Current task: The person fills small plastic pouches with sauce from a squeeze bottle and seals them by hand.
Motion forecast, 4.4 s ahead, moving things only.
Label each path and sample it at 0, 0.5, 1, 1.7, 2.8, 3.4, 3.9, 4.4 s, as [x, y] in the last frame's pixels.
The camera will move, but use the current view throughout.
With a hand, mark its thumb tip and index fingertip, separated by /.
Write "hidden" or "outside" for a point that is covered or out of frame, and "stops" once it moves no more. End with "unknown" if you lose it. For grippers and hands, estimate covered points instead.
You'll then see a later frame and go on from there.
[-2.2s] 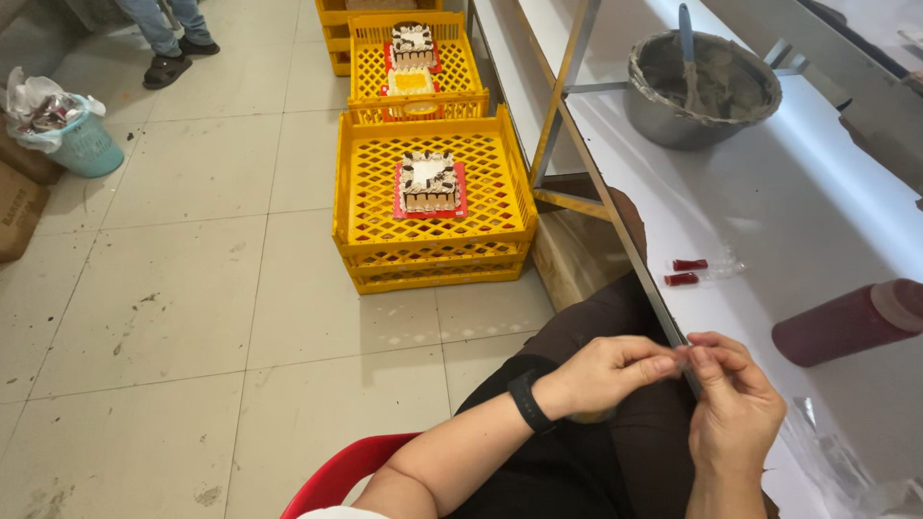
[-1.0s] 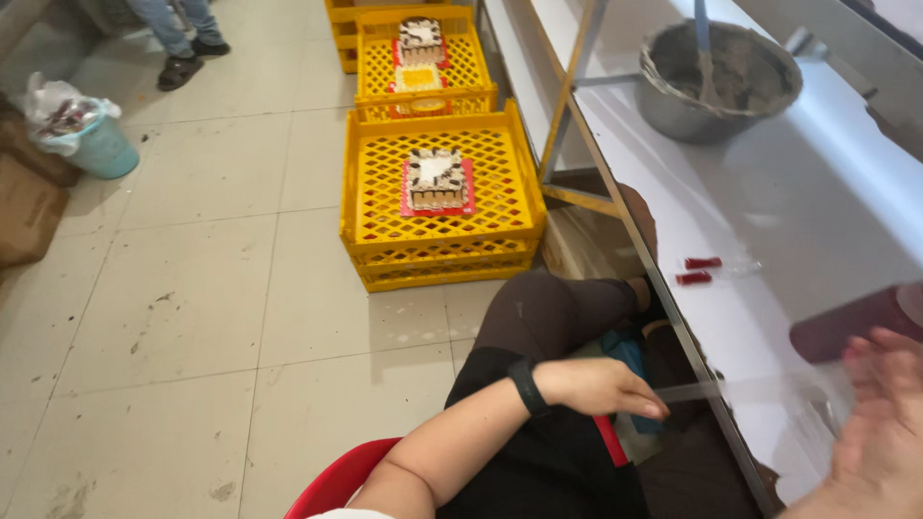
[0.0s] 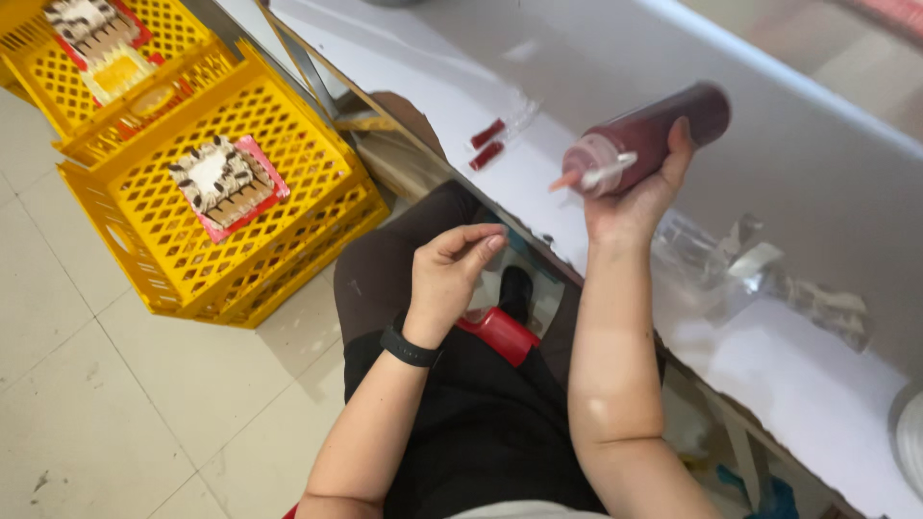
red sauce squeeze bottle: [646, 138] [681, 149] [614, 140] [586, 138] [586, 147] [594, 153] [582, 149] [573, 139]
small clear plastic pouch: [490, 267] [503, 293] [503, 309] [504, 329] [511, 303] [527, 296] [528, 286] [530, 286]
left hand: [498, 239]/[500, 228] [517, 268]/[510, 252] [539, 262]/[533, 234] [532, 265]/[514, 210] [530, 258]/[502, 212] [532, 276]/[517, 224] [534, 264]/[522, 214] [532, 265]/[520, 201]
right hand: [688, 126]/[645, 105] [674, 157]/[690, 113] [596, 161]/[646, 101] [577, 135]/[595, 101] [571, 145]/[596, 110] [577, 150]/[598, 117] [549, 164]/[597, 99] [541, 155]/[591, 89]

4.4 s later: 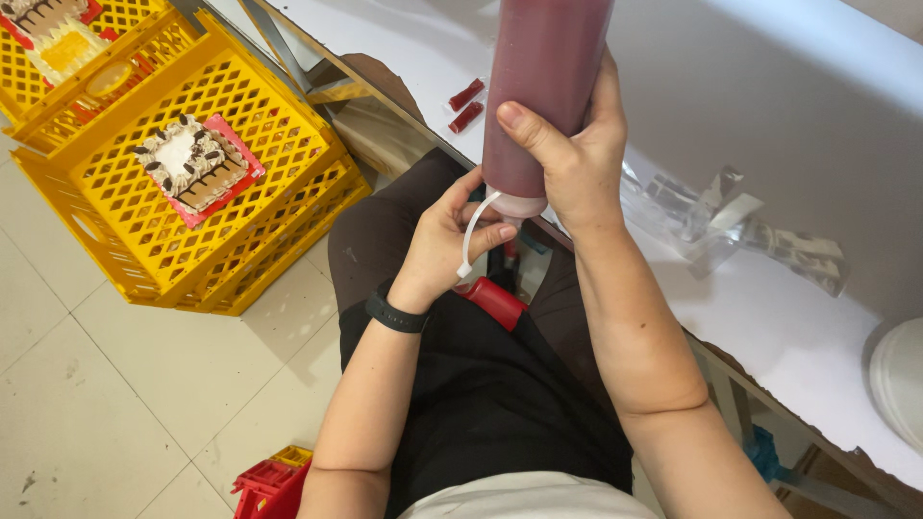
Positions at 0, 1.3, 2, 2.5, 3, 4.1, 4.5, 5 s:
red sauce squeeze bottle: [542, 89] [556, 81] [597, 74] [644, 78] [660, 56] stops
small clear plastic pouch: [509, 252] [504, 251] [491, 244] [466, 103] [474, 83] stops
small clear plastic pouch: hidden hidden hidden hidden hidden [763, 161] [619, 195] [578, 191]
left hand: [511, 231]/[496, 164] [509, 223]/[491, 159] [484, 234]/[481, 165] [476, 95]/[462, 41] [547, 147]/[544, 119] [717, 167]/[714, 157] [593, 211]/[575, 207] [550, 193]/[556, 209]
right hand: [509, 110]/[561, 33] [530, 80]/[569, 28] [621, 46]/[596, 41] [672, 82]/[628, 59] [734, 180]/[761, 184] [811, 168]/[835, 147] [667, 166]/[664, 180] [607, 173]/[597, 175]

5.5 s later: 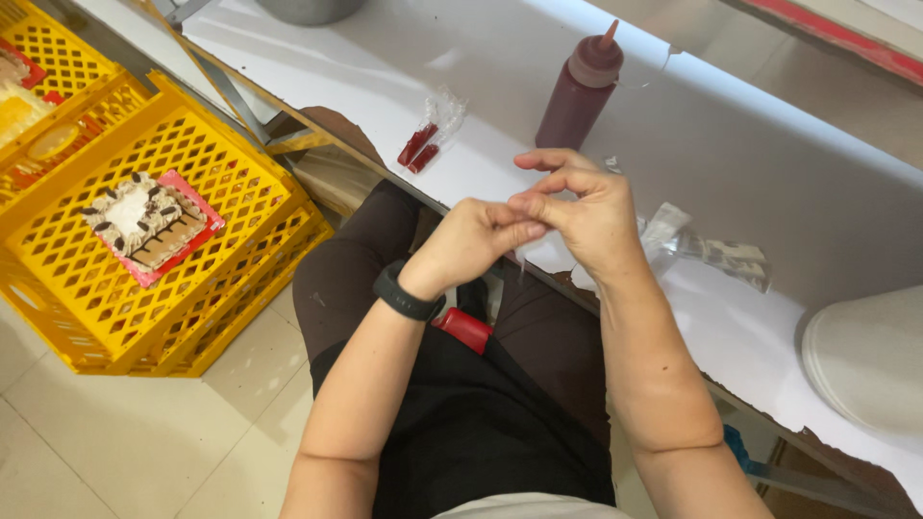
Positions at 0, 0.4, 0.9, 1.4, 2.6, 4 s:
red sauce squeeze bottle: [578, 98] [578, 98] [587, 84] [612, 114] [572, 117] [557, 117]
small clear plastic pouch: [519, 242] [540, 230] [464, 211] [478, 239] [513, 274] [510, 274]
left hand: [537, 234]/[540, 228] [502, 301]/[506, 270] [457, 211]/[462, 205] [470, 240]/[468, 231] [514, 237]/[488, 184] [505, 248]/[484, 191]
right hand: [523, 200]/[526, 191] [575, 169]/[579, 165] [620, 109]/[582, 72] [633, 110]/[588, 104] [571, 106]/[580, 78] [543, 116]/[569, 77]

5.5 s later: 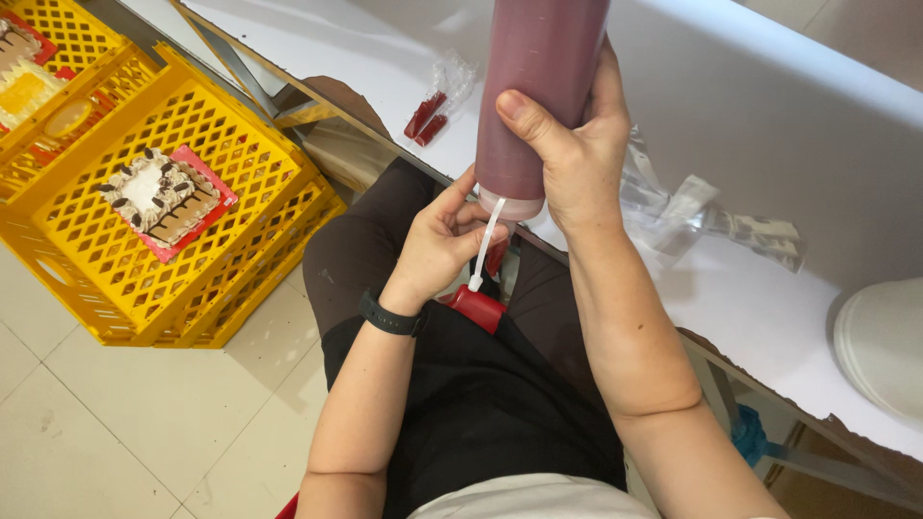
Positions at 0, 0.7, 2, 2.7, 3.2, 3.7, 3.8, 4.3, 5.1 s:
red sauce squeeze bottle: [538, 89] [546, 89] [623, 65] stops
small clear plastic pouch: [496, 259] [498, 259] [453, 112] stops
small clear plastic pouch: hidden hidden hidden [658, 143] [581, 108] [548, 210] [545, 223] [534, 238] [564, 234]
left hand: [501, 232]/[485, 158] [500, 228]/[485, 159] [467, 155]/[464, 130] [640, 149]/[633, 114] [531, 50]/[537, 35] [543, 225]/[543, 215] [543, 232]/[536, 229] [529, 226]/[537, 224] [550, 271]/[556, 263]
right hand: [508, 96]/[563, 21] [519, 91]/[569, 23] [655, 110]/[630, 123] [681, 120]/[699, 118] [596, 168]/[608, 151] [551, 220]/[558, 203] [549, 209]/[556, 218] [547, 215]/[545, 203] [559, 195]/[572, 187]

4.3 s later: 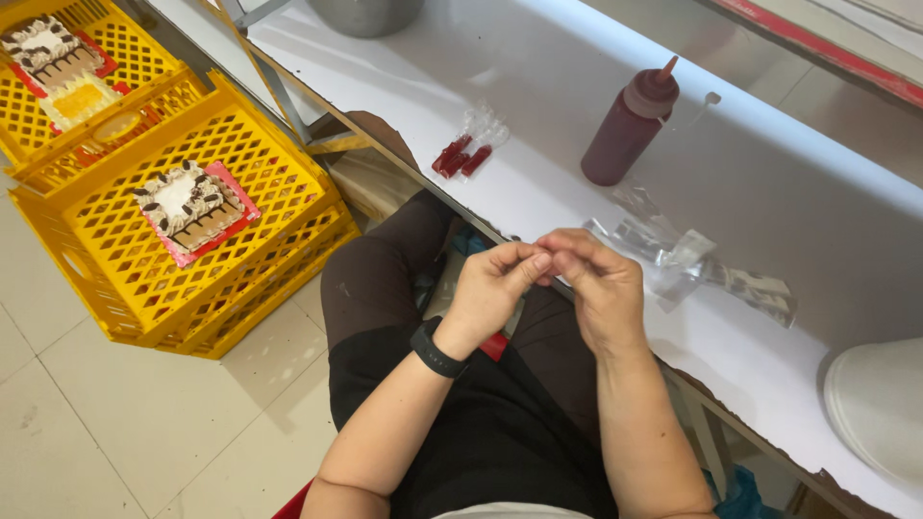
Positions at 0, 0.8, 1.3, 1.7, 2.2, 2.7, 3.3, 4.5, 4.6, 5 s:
red sauce squeeze bottle: [629, 128] [629, 128] [629, 128] [624, 131] [650, 148] [602, 160] [603, 145] [607, 149] [601, 149] [596, 150]
small clear plastic pouch: [548, 268] [575, 268] [543, 229] [499, 236] [519, 251] [512, 286] [524, 283] [526, 292] [526, 290] [529, 285]
left hand: [543, 257]/[550, 257] [559, 301]/[564, 295] [517, 289]/[520, 256] [490, 232]/[498, 231] [508, 256]/[508, 248] [531, 254]/[528, 239] [542, 256]/[514, 197] [542, 261]/[519, 212] [542, 263]/[525, 215] [535, 254]/[525, 206]
right hand: [562, 247]/[561, 236] [573, 232]/[587, 226] [559, 216]/[569, 215] [659, 160]/[610, 120] [671, 153]/[634, 147] [589, 175]/[635, 137] [600, 150]/[623, 117] [595, 156]/[620, 116] [589, 156]/[617, 115] [578, 168]/[601, 123]

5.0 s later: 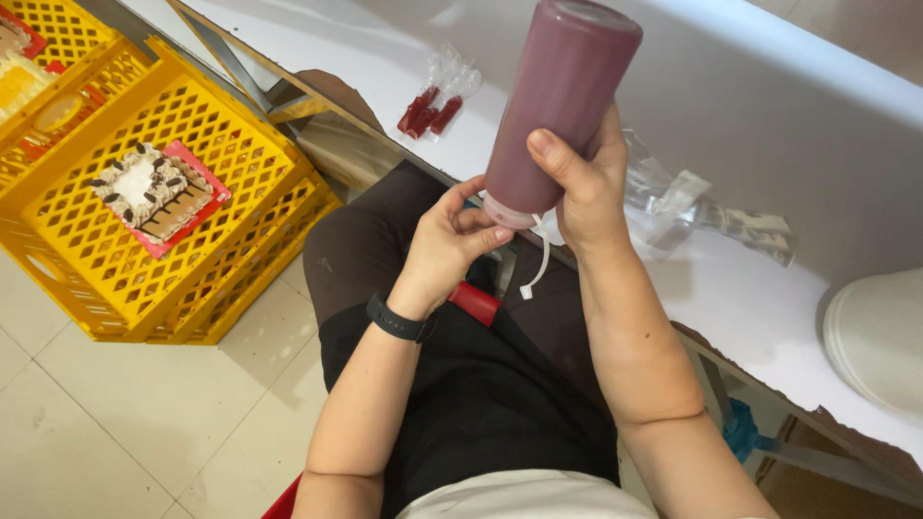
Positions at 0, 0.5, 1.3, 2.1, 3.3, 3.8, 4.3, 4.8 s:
red sauce squeeze bottle: [558, 112] [565, 112] [572, 105] [595, 81] [590, 58] stops
small clear plastic pouch: [502, 268] [499, 270] [506, 258] [499, 261] [452, 125] stops
small clear plastic pouch: hidden hidden hidden hidden [628, 148] [636, 172] [555, 200] [546, 215]
left hand: [508, 231]/[492, 177] [510, 235]/[497, 181] [511, 233]/[499, 174] [506, 233]/[503, 172] [554, 185]/[553, 166] [630, 140]/[634, 133] [549, 199]/[528, 209] [532, 224]/[535, 225]
right hand: [539, 136]/[563, 76] [539, 124]/[569, 76] [544, 119]/[577, 69] [604, 70]/[594, 55] [645, 156]/[654, 152] [622, 169]/[654, 152] [560, 192]/[567, 204] [557, 199]/[548, 187]

